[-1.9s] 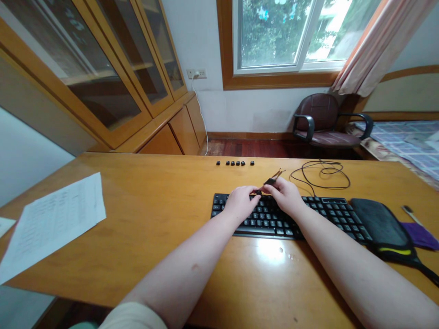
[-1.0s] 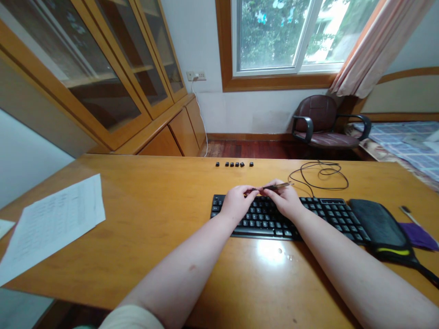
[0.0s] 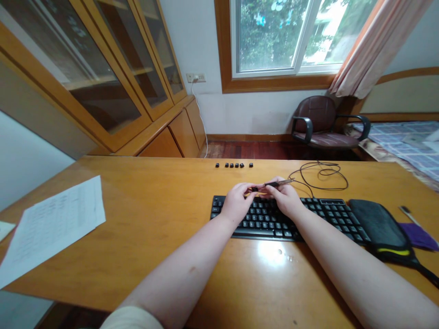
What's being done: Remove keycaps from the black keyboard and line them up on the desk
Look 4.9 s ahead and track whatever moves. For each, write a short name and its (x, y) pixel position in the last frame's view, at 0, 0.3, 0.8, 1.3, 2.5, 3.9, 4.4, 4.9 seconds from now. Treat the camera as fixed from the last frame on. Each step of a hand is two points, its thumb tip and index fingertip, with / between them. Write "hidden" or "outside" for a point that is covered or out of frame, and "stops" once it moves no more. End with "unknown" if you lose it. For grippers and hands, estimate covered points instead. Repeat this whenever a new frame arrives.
wire keycap puller with black handle: (272, 185) (272, 188) (271, 189) (270, 186) (275, 180) (280, 185) (265, 158) (261, 159)
black keycap: (254, 189) (252, 189) (253, 188) (253, 188) (254, 191) (265, 183) (260, 163) (257, 166)
left hand: (255, 193)/(257, 187) (254, 193)/(255, 187) (254, 192)/(255, 186) (253, 192)/(254, 185) (254, 195)/(256, 190) (259, 197)/(257, 188) (261, 204)/(258, 200) (261, 205)/(258, 200)
right hand: (266, 186)/(267, 187) (265, 190)/(266, 190) (264, 191)/(265, 192) (265, 188)/(265, 188) (273, 180)/(270, 182) (265, 186)/(263, 181) (261, 166)/(260, 163) (259, 168)/(259, 165)

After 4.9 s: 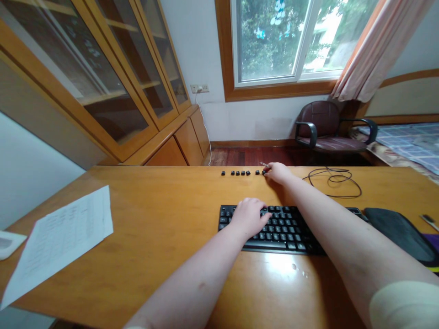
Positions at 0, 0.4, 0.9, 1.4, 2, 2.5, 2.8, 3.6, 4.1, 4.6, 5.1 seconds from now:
wire keycap puller with black handle: (267, 165) (267, 166) (277, 162) (286, 184) (277, 192) (274, 196) (274, 199) (274, 198) (276, 195) (284, 189) (287, 195)
left hand: (270, 214)/(267, 209) (271, 215)/(267, 209) (270, 214)/(267, 209) (270, 213)/(267, 205) (271, 211)/(269, 205) (271, 210)/(269, 207) (273, 210)/(270, 208) (273, 209)/(270, 208) (273, 207)/(271, 205) (270, 202)/(272, 196) (269, 199)/(270, 193)
right hand: (265, 175)/(265, 172) (265, 175)/(265, 172) (275, 168)/(274, 169) (282, 189)/(278, 184) (273, 196)/(274, 194) (270, 199)/(270, 197) (272, 204)/(273, 207) (273, 203)/(274, 205) (274, 199)/(273, 202) (278, 194)/(276, 193) (277, 198)/(273, 196)

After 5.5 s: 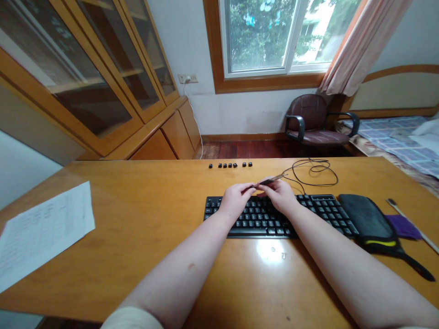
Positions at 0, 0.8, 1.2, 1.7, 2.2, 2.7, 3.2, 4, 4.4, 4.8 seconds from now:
wire keycap puller with black handle: (267, 182) (268, 181) (269, 181) (266, 186) (261, 199) (273, 185) (273, 175) (259, 157) stops
black keycap: (252, 187) (252, 187) (252, 186) (250, 187) (251, 186) (251, 184) (260, 177) (256, 164) stops
left hand: (254, 190)/(256, 185) (254, 191)/(256, 185) (255, 191)/(255, 185) (250, 184)/(251, 184) (251, 187)/(249, 183) (250, 187)/(247, 180) (253, 189)/(251, 181) (257, 195)/(261, 194) stops
right hand: (258, 186)/(256, 186) (260, 186)/(259, 186) (260, 186)/(258, 186) (258, 190)/(254, 187) (258, 200)/(251, 196) (263, 187)/(257, 184) (259, 179)/(260, 176) (257, 168)/(257, 165) stops

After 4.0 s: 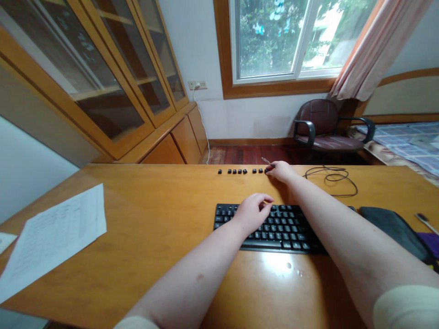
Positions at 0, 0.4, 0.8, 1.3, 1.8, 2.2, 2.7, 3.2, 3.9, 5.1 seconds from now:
wire keycap puller with black handle: (270, 164) (269, 163) (269, 163) (252, 164) (246, 166) (245, 165) (253, 158) (288, 184) (281, 192) (278, 197)
right hand: (267, 174)/(267, 171) (266, 174)/(267, 171) (267, 174)/(267, 169) (251, 172)/(250, 166) (245, 175)/(246, 170) (246, 176)/(247, 171) (251, 164)/(253, 161) (284, 186)/(277, 182) (279, 194)/(277, 199) (275, 201)/(274, 203)

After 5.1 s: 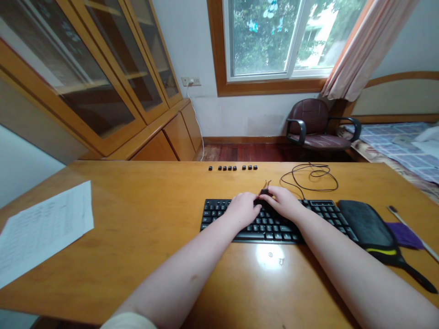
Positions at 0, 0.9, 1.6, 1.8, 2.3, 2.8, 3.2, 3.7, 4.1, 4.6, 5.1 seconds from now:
wire keycap puller with black handle: (264, 192) (264, 193) (271, 185) (274, 183) (275, 182) (277, 180) (279, 178) (277, 190) (279, 189) (280, 187) (267, 162)
black keycap: hidden hidden (259, 194) (259, 191) (259, 191) (263, 193) (264, 193) (262, 193) (264, 190) (266, 186) (262, 167)
left hand: (261, 205)/(260, 200) (262, 202)/(261, 199) (260, 198)/(261, 193) (259, 195)/(260, 190) (261, 195)/(262, 186) (264, 198)/(267, 189) (265, 198)/(263, 193) (259, 196)/(264, 190) (260, 194)/(261, 187) (259, 194)/(259, 185) (264, 203)/(262, 198)
right hand: (261, 195)/(260, 198) (262, 195)/(261, 198) (267, 189)/(263, 191) (268, 186)/(264, 189) (269, 184)/(267, 186) (273, 182)/(271, 184) (277, 180)/(274, 182) (264, 196)/(262, 189) (264, 193)/(263, 187) (267, 188)/(265, 183) (262, 170)/(264, 167)

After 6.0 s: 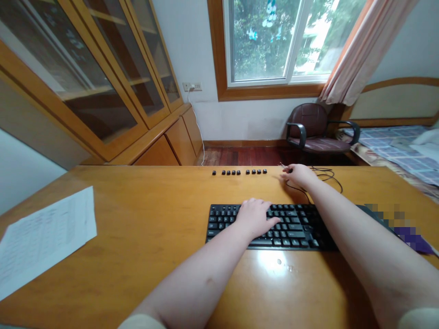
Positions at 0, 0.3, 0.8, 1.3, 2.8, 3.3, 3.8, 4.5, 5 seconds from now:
wire keycap puller with black handle: (287, 169) (315, 184) (351, 191) (347, 161) hidden hidden hidden (278, 200) (272, 198)
black keyboard cable: (323, 177) (337, 178) (355, 187) (352, 185) hidden hidden (438, 203) stops
left hand: (281, 220)/(272, 206) (280, 222)/(271, 207) (277, 224)/(270, 208) (274, 224)/(270, 209) (274, 223)/(270, 209) (273, 223)/(270, 207) (270, 222)/(267, 208) (268, 219)/(268, 206) (268, 217)/(267, 210)
right hand: (282, 177)/(285, 174) (309, 189)/(313, 187) (340, 196)/(350, 198) (338, 165)/(346, 165) unknown

